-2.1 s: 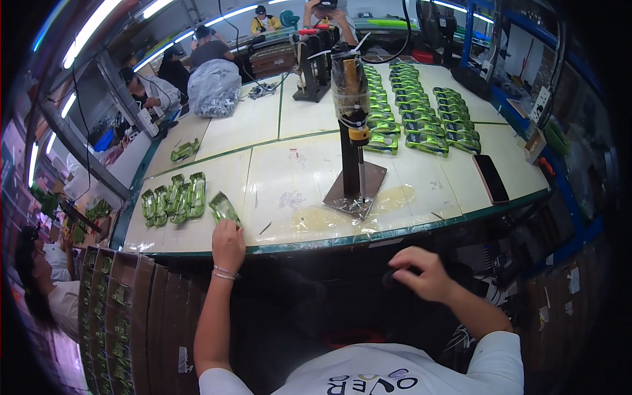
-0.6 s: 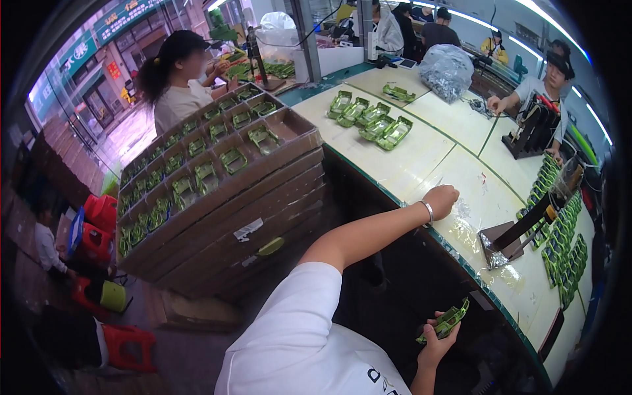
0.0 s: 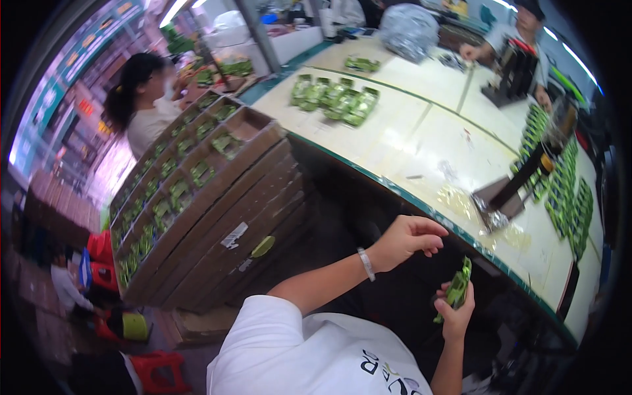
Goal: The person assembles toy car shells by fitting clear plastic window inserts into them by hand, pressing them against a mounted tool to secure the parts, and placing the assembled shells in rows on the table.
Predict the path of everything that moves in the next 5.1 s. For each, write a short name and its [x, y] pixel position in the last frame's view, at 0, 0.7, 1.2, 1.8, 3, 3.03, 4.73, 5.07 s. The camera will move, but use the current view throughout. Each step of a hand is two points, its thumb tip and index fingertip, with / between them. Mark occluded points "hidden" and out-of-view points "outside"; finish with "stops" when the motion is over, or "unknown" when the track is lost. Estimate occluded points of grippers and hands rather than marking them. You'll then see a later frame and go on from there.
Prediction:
green toy car shell: [455, 289] [445, 273] [444, 276] [442, 282] [419, 287] [420, 289] [453, 300] [454, 303]
left hand: [439, 241]/[445, 234] [430, 279]/[438, 260] [426, 282]/[442, 266] [432, 278]/[442, 268] [411, 253]/[419, 263] [412, 255]/[420, 264] [452, 289]/[456, 288] [455, 293]/[458, 292]
right hand: [438, 302]/[456, 277] [430, 294]/[457, 265] [428, 297]/[453, 268] [424, 303]/[447, 280] [532, 249]/[533, 245] [531, 250]/[531, 246] [467, 296]/[468, 293] [470, 299]/[469, 297]

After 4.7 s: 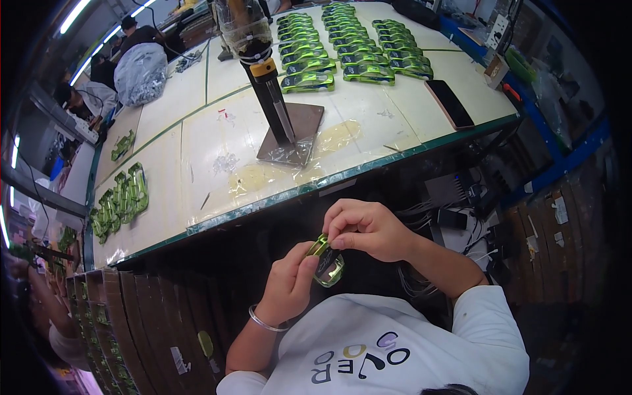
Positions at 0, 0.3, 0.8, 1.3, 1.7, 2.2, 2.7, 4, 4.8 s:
green toy car shell: [327, 262] [329, 263] [328, 263] [329, 262] [312, 236] [326, 246] [320, 182] [315, 164] [319, 170]
left hand: [313, 257]/[321, 248] [318, 258]/[326, 250] [320, 261]/[325, 251] [317, 259]/[323, 250] [288, 243]/[307, 227] [314, 268]/[305, 221] [308, 199]/[296, 160] [297, 169]/[304, 144] [306, 190]/[288, 158]
right hand: [335, 245]/[333, 242] [340, 246]/[338, 245] [339, 248]/[338, 246] [336, 247]/[329, 232] [315, 273]/[302, 246] [326, 274]/[318, 235] [323, 157]/[309, 153] [332, 131]/[295, 143] [330, 143]/[306, 151]

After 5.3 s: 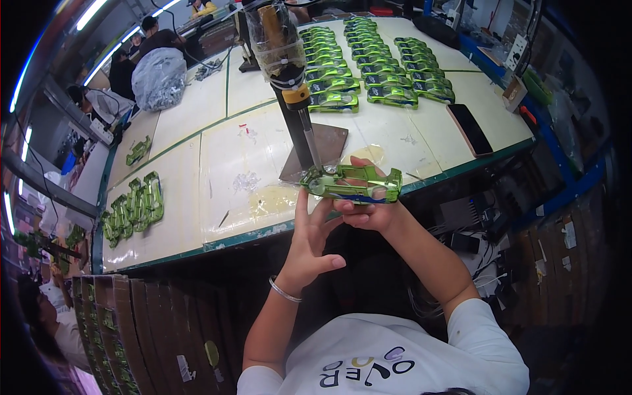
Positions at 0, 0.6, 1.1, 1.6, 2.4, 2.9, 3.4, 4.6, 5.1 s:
green toy car shell: [354, 185] [356, 180] [357, 181] [401, 164] [394, 110] stops
green toy car shell: [153, 197] [153, 197] [153, 197] [153, 197] [153, 197] [189, 232] [317, 283] [354, 272] [360, 266]
right hand: [355, 158]/[336, 180] [358, 152]/[330, 174] [359, 153]/[330, 175] [411, 140]/[387, 148] [411, 124]/[405, 109] [335, 278]/[319, 258] [321, 300]/[317, 257] [344, 296]/[351, 250] [348, 287]/[356, 239]

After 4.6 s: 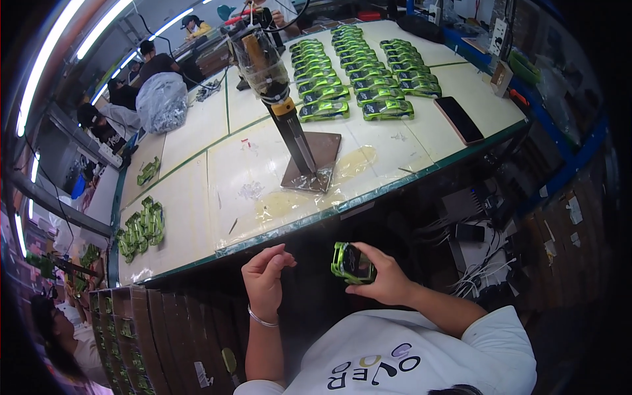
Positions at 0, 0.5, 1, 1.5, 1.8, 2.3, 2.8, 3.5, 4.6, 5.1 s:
green toy car shell: [354, 263] [355, 253] [357, 251] [354, 251] [351, 265] [351, 275] [351, 282] [347, 289] [348, 291] [346, 295]
left hand: [281, 256]/[281, 245] [336, 273]/[333, 254] [336, 271]/[343, 253] [333, 260]/[332, 242] [310, 262]/[326, 257] [319, 268]/[335, 267] [321, 273]/[336, 273] [323, 280]/[337, 278] stops
right hand: [349, 290]/[352, 245] [351, 279]/[354, 233] [356, 275]/[356, 232] [349, 277]/[353, 235] [354, 247]/[355, 220] [395, 137]/[395, 138] [383, 132]/[383, 130] [368, 134]/[370, 134] [391, 158]/[390, 158] [389, 156]/[392, 156]

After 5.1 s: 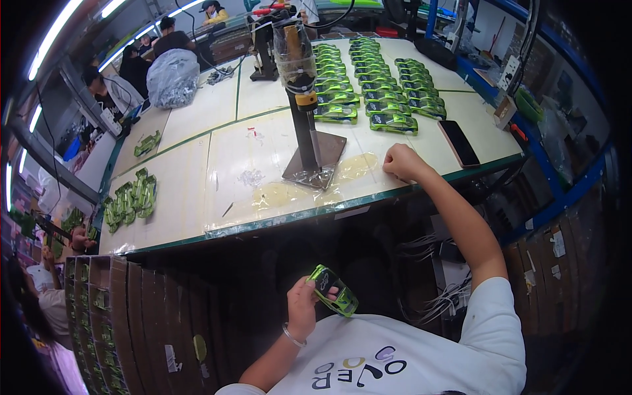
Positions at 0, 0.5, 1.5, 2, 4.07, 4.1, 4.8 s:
green toy car shell: [334, 290] [332, 269] [338, 277] [331, 265] [335, 193] stops
left hand: [310, 280]/[325, 280] [317, 261]/[332, 258] [330, 276]/[336, 267] [316, 263]/[327, 252] [322, 194]/[329, 170] [321, 193]/[328, 171] [314, 183]/[326, 172]
right hand: [387, 167]/[390, 168] [349, 252]/[347, 251] [352, 260]/[343, 252] [336, 269]/[332, 229] [347, 171]/[323, 170] [347, 171]/[322, 171] [351, 166]/[329, 171]

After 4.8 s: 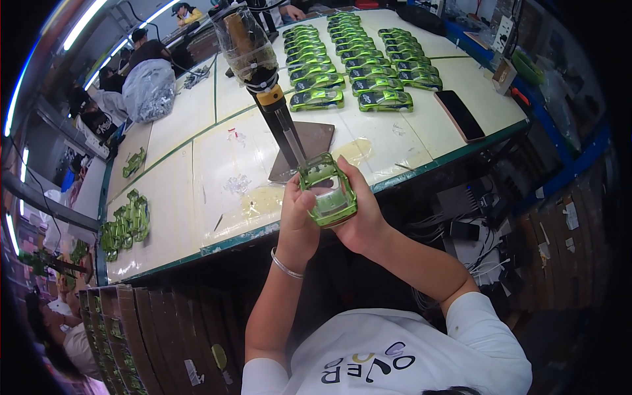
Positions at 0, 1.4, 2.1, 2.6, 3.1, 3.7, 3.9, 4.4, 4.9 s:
green toy car shell: [328, 191] [335, 181] [336, 187] [397, 113] [332, 115] [316, 93] [324, 93] stops
green toy car shell: [141, 218] [141, 218] [141, 218] [141, 218] [141, 218] [141, 218] [141, 218] [148, 211] [180, 238]
left hand: [299, 189]/[314, 170] [350, 249]/[296, 180] [347, 249]/[303, 188] [307, 272]/[306, 248] [291, 271]/[295, 260] [271, 278]/[274, 271] [234, 260]/[236, 255] [161, 229]/[154, 227] [195, 259]/[192, 257]
right hand: [340, 162]/[316, 171] [345, 154]/[326, 172] [347, 160]/[325, 182] [391, 124]/[382, 104] [336, 130]/[323, 113] [328, 100]/[324, 83] [351, 100]/[353, 85] [392, 254]/[391, 249] [302, 313]/[293, 302]

